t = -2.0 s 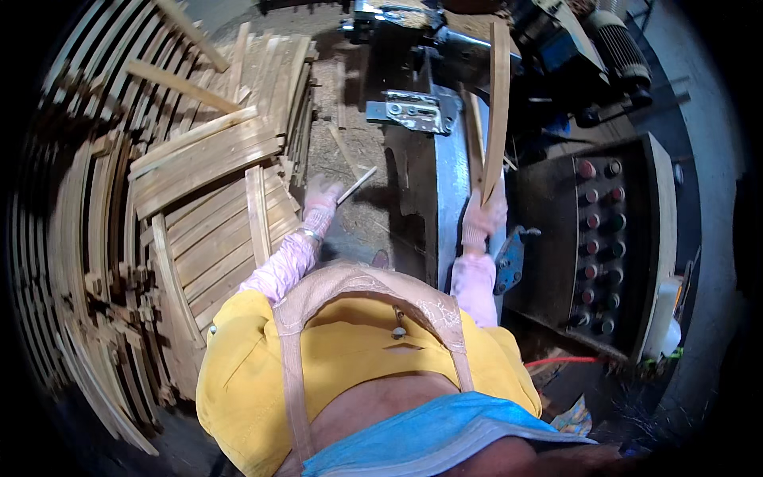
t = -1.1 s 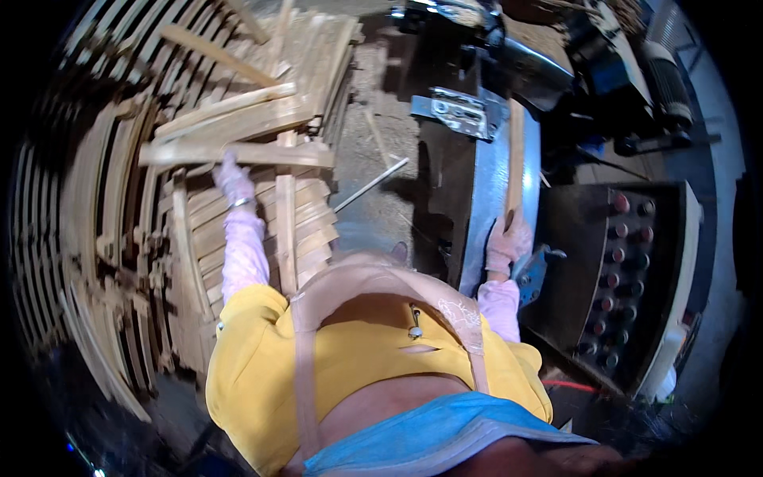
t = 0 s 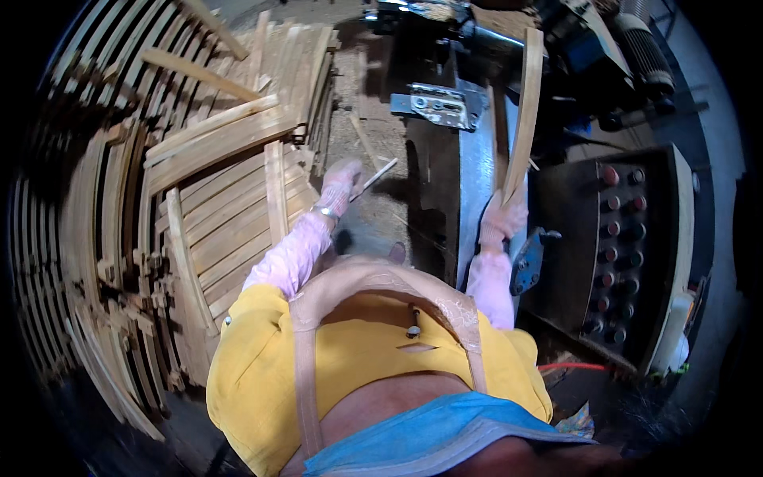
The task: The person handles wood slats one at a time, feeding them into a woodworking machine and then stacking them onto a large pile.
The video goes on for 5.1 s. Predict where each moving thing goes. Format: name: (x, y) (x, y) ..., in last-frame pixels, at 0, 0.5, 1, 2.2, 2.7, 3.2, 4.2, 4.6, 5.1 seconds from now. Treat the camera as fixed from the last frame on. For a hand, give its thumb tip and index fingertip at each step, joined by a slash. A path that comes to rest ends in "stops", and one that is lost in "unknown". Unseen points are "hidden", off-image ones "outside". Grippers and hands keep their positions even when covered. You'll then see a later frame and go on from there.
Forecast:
curved wood slat: (500, 137) (502, 107) hidden hidden hidden hidden hidden hidden hidden
curved wood slat: (526, 116) (502, 208) (505, 144) hidden hidden hidden hidden hidden hidden
curved wood slat: (222, 151) (225, 153) (255, 144) (501, 119) hidden hidden hidden hidden hidden
curved wood slat: (219, 143) (223, 144) (256, 140) (522, 104) (502, 166) (497, 122) hidden hidden hidden
curved wood slat: hidden hidden hidden hidden (303, 84) (420, 104) (271, 96) (490, 214) (501, 122)
curved wood slat: hidden hidden hidden hidden (301, 81) (424, 100) (271, 88) (495, 213) (532, 81)
left hand: (361, 167)/(359, 172) (234, 141)/(224, 148) (276, 150)/(267, 148) (362, 126)/(343, 120) (313, 115)/(306, 110) (418, 167)/(417, 162) (321, 117)/(318, 115) (431, 204)/(429, 193) (356, 187)/(346, 174)
right hand: (494, 237)/(515, 228) (484, 288)/(506, 275) (498, 187)/(513, 179) (498, 183)/(515, 176) (493, 255)/(511, 246) (424, 134)/(424, 121) (396, 136)/(404, 105) (469, 278)/(498, 265) (511, 145)/(537, 139)

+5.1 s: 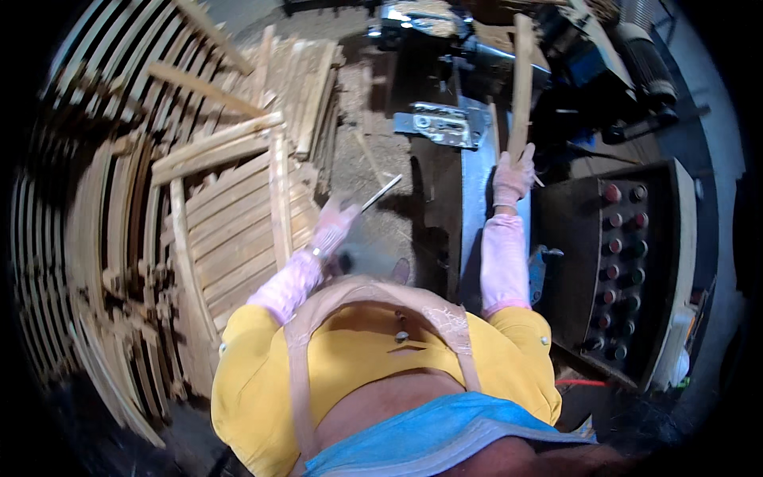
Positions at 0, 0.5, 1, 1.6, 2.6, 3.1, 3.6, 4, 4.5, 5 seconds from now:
curved wood slat: (494, 134) (492, 112) hidden hidden hidden hidden hidden hidden hidden hidden
curved wood slat: (522, 89) (496, 222) (496, 139) hidden hidden hidden hidden hidden hidden hidden
curved wood slat: (284, 197) (280, 193) (314, 139) (490, 241) (494, 115) hidden hidden hidden hidden hidden
curved wood slat: (275, 198) (273, 193) (303, 143) (496, 243) (499, 223) (499, 162) (496, 129) hidden hidden hidden
curved wood slat: hidden hidden hidden hidden (182, 235) (189, 215) (449, 144) (495, 198) hidden hidden
curved wood slat: (186, 262) (186, 262) (186, 262) (186, 262) (180, 235) (186, 216) (452, 148) (523, 198) (499, 170) (499, 177)
left hand: (354, 208)/(343, 195) (293, 236)/(265, 220) (315, 134)/(313, 120) (414, 221)/(411, 209) (198, 275)/(181, 271) (217, 257)/(197, 251) (428, 151)/(435, 146) (363, 210)/(365, 217) (239, 113)/(242, 119) (224, 100)/(224, 104)
right hand: (505, 156)/(530, 148) (485, 292)/(504, 279) (481, 175)/(492, 167) (473, 324)/(496, 309) (490, 313)/(507, 301) (494, 200)/(504, 188) (433, 261)/(466, 230) (488, 284)/(510, 275) (492, 268)/(513, 256) (505, 267)/(519, 261)

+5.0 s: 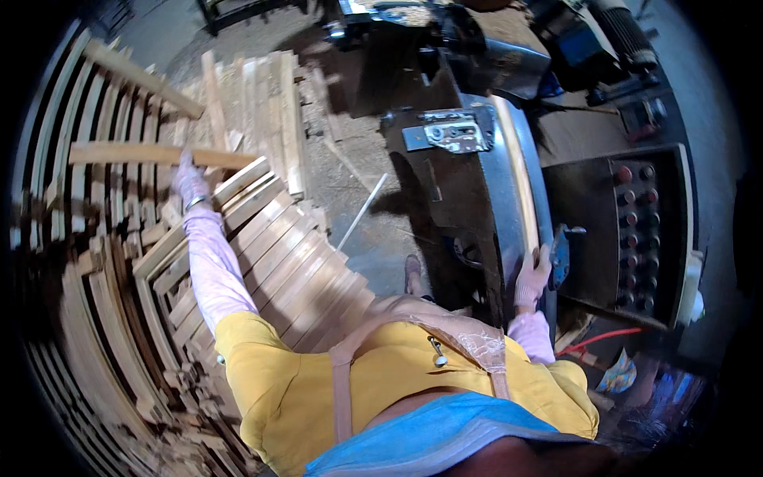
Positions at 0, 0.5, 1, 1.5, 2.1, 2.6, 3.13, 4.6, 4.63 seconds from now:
curved wood slat: (519, 176) (504, 141) hidden hidden hidden hidden hidden hidden hidden
brownish wood slat: (162, 155) (350, 141) (521, 183) (506, 139) hidden hidden hidden hidden hidden
pale wood slat: (227, 196) (227, 196) (219, 216) (349, 170) (510, 140) (511, 134) hidden hidden hidden
pale wood slat: (223, 187) (223, 187) (223, 187) (223, 187) (216, 225) (396, 150) (507, 138) hidden hidden
curved wood slat: hidden hidden hidden (170, 264) (170, 264) (170, 264) (201, 246) (514, 160) (515, 163)
curved wood slat: hidden hidden hidden hidden hidden (234, 239) (234, 239) (250, 213) (254, 217)
left hand: (189, 147)/(189, 150) (375, 183)/(352, 164) (222, 218)/(206, 213) (339, 160)/(334, 147) (223, 216)/(214, 211) (358, 156)/(347, 143) (237, 236)/(222, 232) (256, 221)/(241, 202) (260, 227)/(246, 206)
right hand: (532, 257)/(543, 249) (402, 201)/(401, 170) (525, 240)/(535, 228) (383, 203)/(372, 192) (516, 180)/(520, 173) (407, 192)/(403, 168) (516, 174)/(517, 171) (514, 191)/(519, 186) (514, 197)/(518, 190)

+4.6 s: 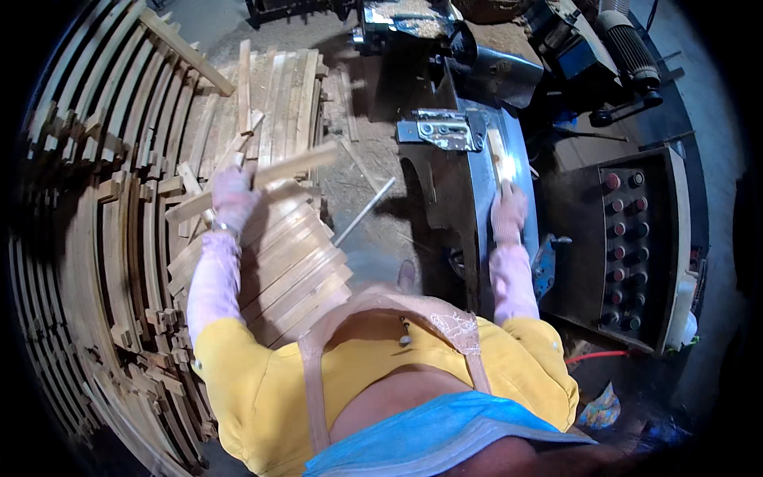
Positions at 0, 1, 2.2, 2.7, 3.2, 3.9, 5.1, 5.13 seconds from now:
curved wood slat: (498, 159) (490, 108) hidden hidden hidden hidden hidden hidden
curved wood slat: (253, 179) (501, 187) (497, 136) hidden hidden hidden hidden hidden
curved wood slat: hidden (226, 229) (364, 143) (506, 166) (496, 153) hidden hidden hidden
curved wood slat: hidden hidden (229, 229) (218, 222) (308, 148) (499, 138) hidden hidden
curved wood slat: hidden hidden hidden hidden hidden (284, 339) (271, 326) (268, 323)
curved wood slat: hidden hidden hidden hidden hidden (280, 321) (250, 326) (246, 321)
pale wood slat: hidden hidden hidden hidden hidden (274, 305) (243, 323) (239, 318)
left hand: (258, 193)/(250, 173) (247, 206)/(236, 203) (341, 134)/(334, 126) (238, 198)/(230, 198) (313, 133)/(309, 124) (272, 342)/(279, 335) (216, 339)/(219, 330) (211, 336)/(213, 327)
right hand: (502, 197)/(506, 190) (499, 248)/(512, 231) (392, 192)/(390, 170) (509, 222)/(515, 213) (368, 188)/(362, 169) (503, 168)/(504, 163) (359, 260)/(344, 249) (356, 255)/(340, 244)

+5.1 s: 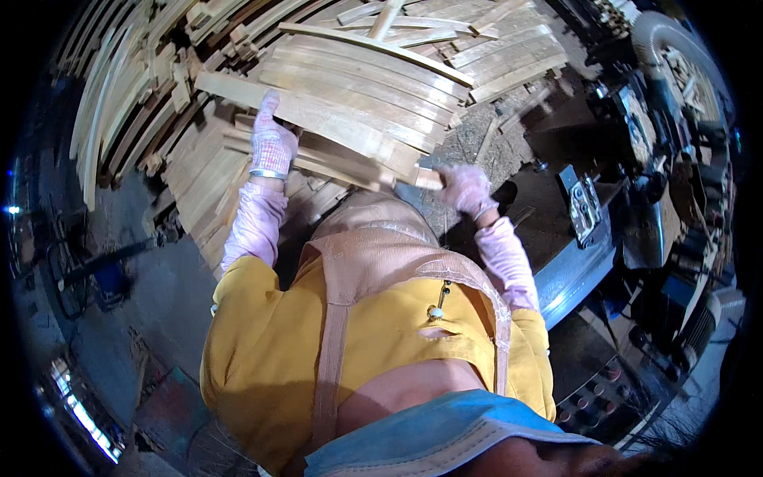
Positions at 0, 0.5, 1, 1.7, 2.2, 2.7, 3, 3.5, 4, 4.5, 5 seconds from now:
curved wood slat: (340, 142) (574, 90) (530, 304) (596, 281) hidden hidden hidden hidden hidden hidden hidden
curved wood slat: (308, 122) (324, 78) (424, 93) (538, 168) (519, 305) (549, 295) (546, 291) (591, 266) (608, 250) hidden hidden
pale wood slat: (305, 113) (322, 68) (436, 92) (555, 182) (539, 324) (571, 333) (548, 306) (623, 285) (526, 324) (596, 270) (617, 273)
curved wood slat: hidden hidden hidden hidden (334, 151) (334, 151) (334, 151) (334, 151) (331, 155) (327, 146) (546, 188)
curved wood slat: hidden hidden hidden hidden (329, 166) (329, 166) (322, 167) (324, 157) (325, 161) (321, 153) (552, 193)
pale wood slat: hidden hidden hidden hidden hidden (374, 199) (355, 199) (339, 196) (324, 171) (322, 165) (562, 204)
left hand: (273, 94)/(280, 93) (319, 57)/(317, 52) (440, 70)/(439, 66) (550, 215)/(535, 191) (451, 280)/(457, 258) (355, 210)/(366, 187) (331, 205)/(339, 187) (313, 201)/(324, 180) (310, 172)/(323, 142) (308, 167)/(317, 137) (547, 246)/(531, 212)
right hand: (437, 191)/(437, 171) (604, 192)/(622, 170) (456, 342)/(476, 355) (487, 276)/(519, 265) (461, 351)/(485, 358) (491, 335)/(508, 347) (478, 343)/(498, 354) (557, 293)/(568, 308) (461, 349)/(477, 357) (557, 285)/(566, 288) (470, 275)/(509, 278)

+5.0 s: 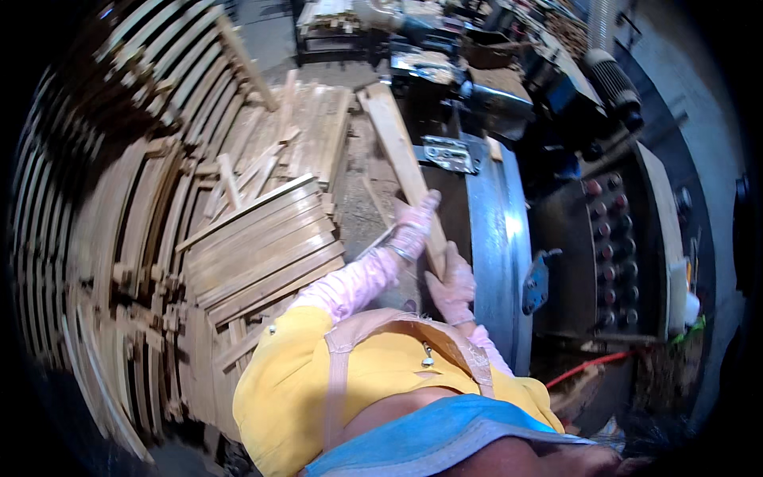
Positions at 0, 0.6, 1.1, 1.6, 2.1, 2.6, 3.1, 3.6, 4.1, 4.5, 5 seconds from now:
curved wood slat: (397, 176) (492, 184) (488, 152) hidden hidden hidden hidden hidden hidden hidden hidden
curved wood slat: (403, 174) (525, 158) (497, 241) (492, 182) (484, 146) hidden hidden hidden hidden hidden hidden
pale wood slat: (408, 172) (530, 154) (502, 241) (518, 164) (495, 227) (490, 181) (487, 158) hidden hidden hidden hidden
curved wood slat: hidden hidden (281, 294) (281, 294) (285, 295) (286, 269) (380, 181) (492, 227) (488, 168) hidden hidden
curved wood slat: hidden hidden hidden (280, 286) (285, 289) (285, 263) (385, 178) (516, 234) (505, 174) (498, 221) hidden
curved wood slat: hidden (283, 312) (278, 323) (283, 274) (286, 274) (286, 254) (391, 173) (522, 230) (508, 169) (519, 219) (505, 135)
bunch of curved wood slats: hidden hidden hidden hidden hidden hidden (265, 275) (265, 275) (265, 275) (266, 276) (266, 255)
left hand: (437, 201)/(411, 198) (392, 287)/(382, 271) (285, 332)/(274, 311) (285, 292)/(281, 268) (283, 297)/(284, 271) (275, 288)/(268, 261) (404, 186)/(401, 187) (424, 271)/(414, 260) (309, 266)/(309, 270) (274, 283)/(262, 283) (255, 250)/(250, 260)
right hand: (425, 275)/(446, 245) (507, 228)/(530, 216) (496, 311)/(518, 295) (506, 224)/(530, 215) (494, 300)/(510, 285) (497, 230)/(501, 227) (412, 269)/(434, 226) (498, 299)/(527, 286) (497, 238)/(520, 225) (502, 288)/(527, 278) (495, 200)/(510, 188)

